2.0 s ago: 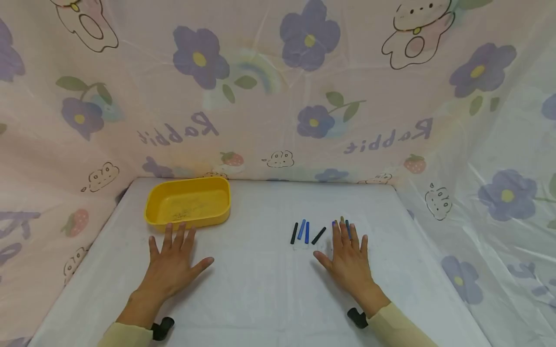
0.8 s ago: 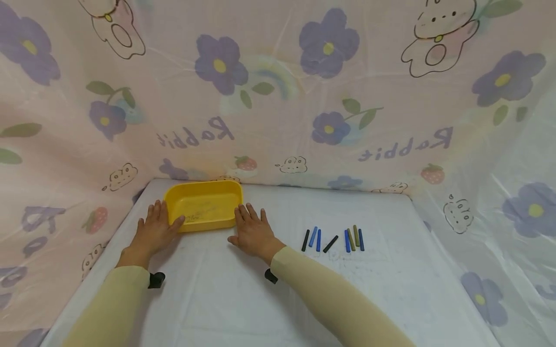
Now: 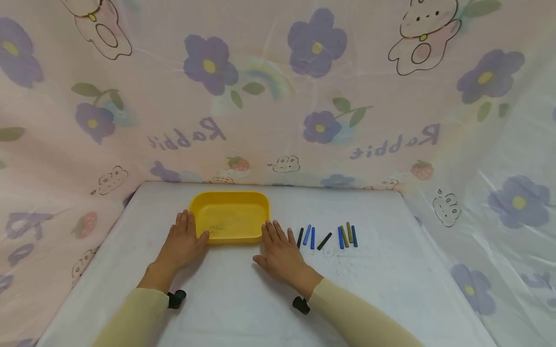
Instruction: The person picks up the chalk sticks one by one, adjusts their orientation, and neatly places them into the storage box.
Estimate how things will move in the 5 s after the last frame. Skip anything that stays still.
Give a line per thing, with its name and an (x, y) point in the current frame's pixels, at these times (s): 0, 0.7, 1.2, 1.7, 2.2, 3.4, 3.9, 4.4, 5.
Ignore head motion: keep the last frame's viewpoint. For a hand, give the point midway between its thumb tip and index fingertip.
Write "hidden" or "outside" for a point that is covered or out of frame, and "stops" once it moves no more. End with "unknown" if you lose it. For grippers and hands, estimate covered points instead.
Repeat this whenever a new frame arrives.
yellow plastic storage box: (229, 217) (251, 234) stops
black chalk stick: (300, 237) (300, 237) (300, 237) (300, 237) (300, 237) (300, 236) (300, 237) (300, 235) (303, 224)
left hand: (199, 223) (220, 242) (217, 238) (216, 234) unknown

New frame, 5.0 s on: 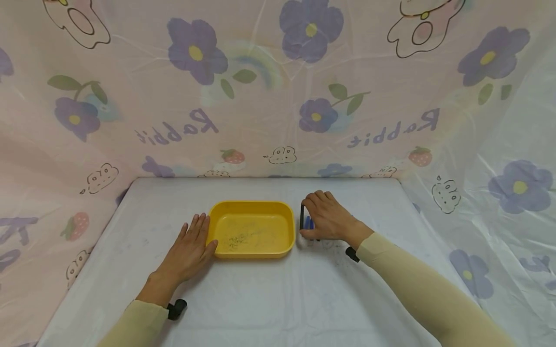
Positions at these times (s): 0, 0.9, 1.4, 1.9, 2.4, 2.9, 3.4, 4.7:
black chalk stick: (301, 217) (277, 218) (266, 218) (255, 222) (244, 227) (243, 232) stops
right hand: (304, 219) (280, 220) (269, 220) (258, 224) (246, 230) (245, 237) stops

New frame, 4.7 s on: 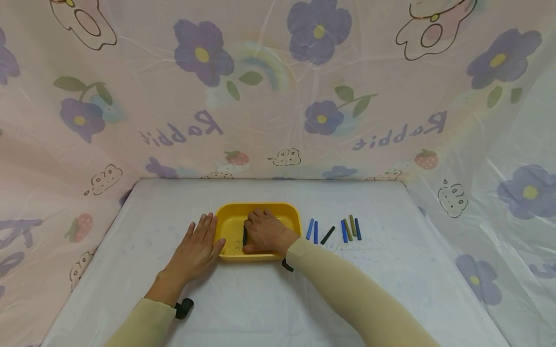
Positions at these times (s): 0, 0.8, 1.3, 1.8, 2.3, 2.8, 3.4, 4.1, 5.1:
right hand: (247, 239) (247, 239) (245, 240) (274, 222) (314, 218) (314, 229) (314, 231) (313, 232) (314, 223)

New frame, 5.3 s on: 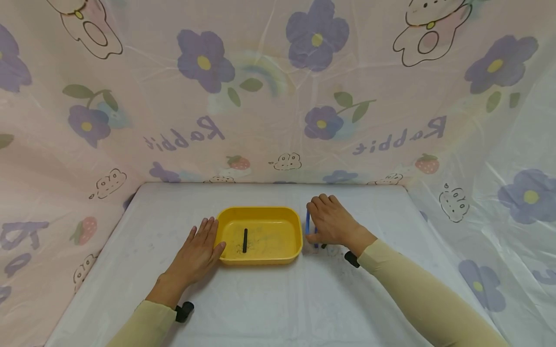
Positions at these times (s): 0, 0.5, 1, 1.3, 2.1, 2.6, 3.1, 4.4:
light blue chalk stick: (308, 223) (284, 226) (264, 230) (259, 232) (252, 237) (251, 238) stops
right hand: (312, 225) (288, 227) (268, 233) (262, 235) (254, 240) (253, 242) stops

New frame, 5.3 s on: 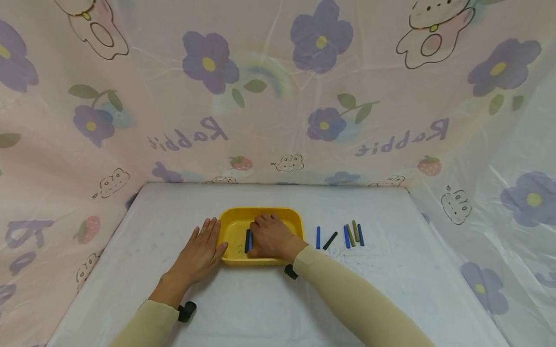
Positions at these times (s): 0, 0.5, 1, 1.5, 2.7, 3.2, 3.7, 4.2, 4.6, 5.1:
dark blue chalk stick: (318, 237) (318, 237) (318, 237) (318, 237) (319, 236) (319, 235) (318, 232) (317, 229) (312, 226) (299, 226)
right hand: (251, 242) (264, 236) (294, 227) (323, 224) (322, 239) (322, 238) (324, 236) (322, 232) (317, 228) (304, 228)

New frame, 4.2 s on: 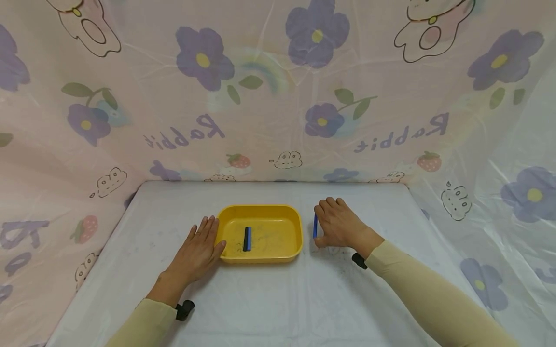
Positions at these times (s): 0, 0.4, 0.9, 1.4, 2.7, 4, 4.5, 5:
dark blue chalk stick: (315, 227) (310, 223) (297, 224) (276, 228) (258, 237) (253, 239) stops
right hand: (321, 229) (316, 226) (302, 226) (281, 231) (259, 241) (256, 241) stops

